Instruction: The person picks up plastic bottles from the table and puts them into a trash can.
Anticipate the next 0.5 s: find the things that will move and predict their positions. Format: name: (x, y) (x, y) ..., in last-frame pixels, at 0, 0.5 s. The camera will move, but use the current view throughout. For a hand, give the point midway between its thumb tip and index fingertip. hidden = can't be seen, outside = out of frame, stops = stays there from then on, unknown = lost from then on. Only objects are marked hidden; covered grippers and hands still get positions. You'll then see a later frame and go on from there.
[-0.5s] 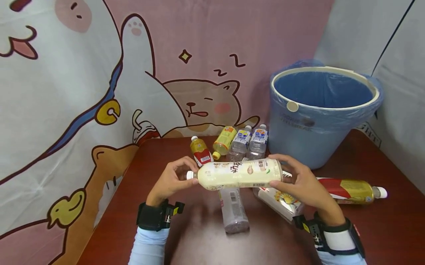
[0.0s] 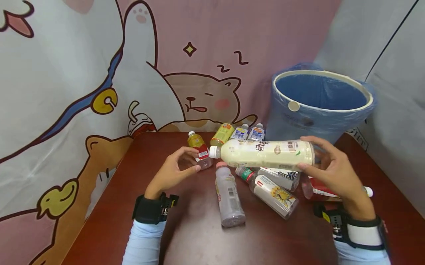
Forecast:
cream bottle with white cap: (264, 155) (341, 57)
left hand: (197, 162) (189, 164)
right hand: (304, 152) (383, 35)

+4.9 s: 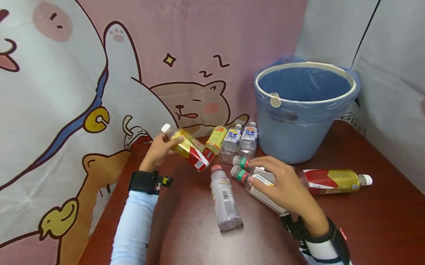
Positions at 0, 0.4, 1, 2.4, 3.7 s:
red and gold labeled bottle: (190, 148) (206, 163) (217, 174) (292, 75) (313, 62)
left hand: (178, 136) (187, 156) (196, 173) (191, 168) (193, 172)
right hand: (248, 175) (248, 170) (246, 175) (326, 64) (329, 39)

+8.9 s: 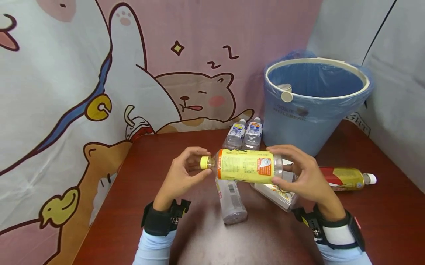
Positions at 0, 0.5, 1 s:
yellow labeled bottle with yellow cap: (244, 166) (312, 88) (332, 47)
right hand: (273, 166) (349, 79) (355, 20)

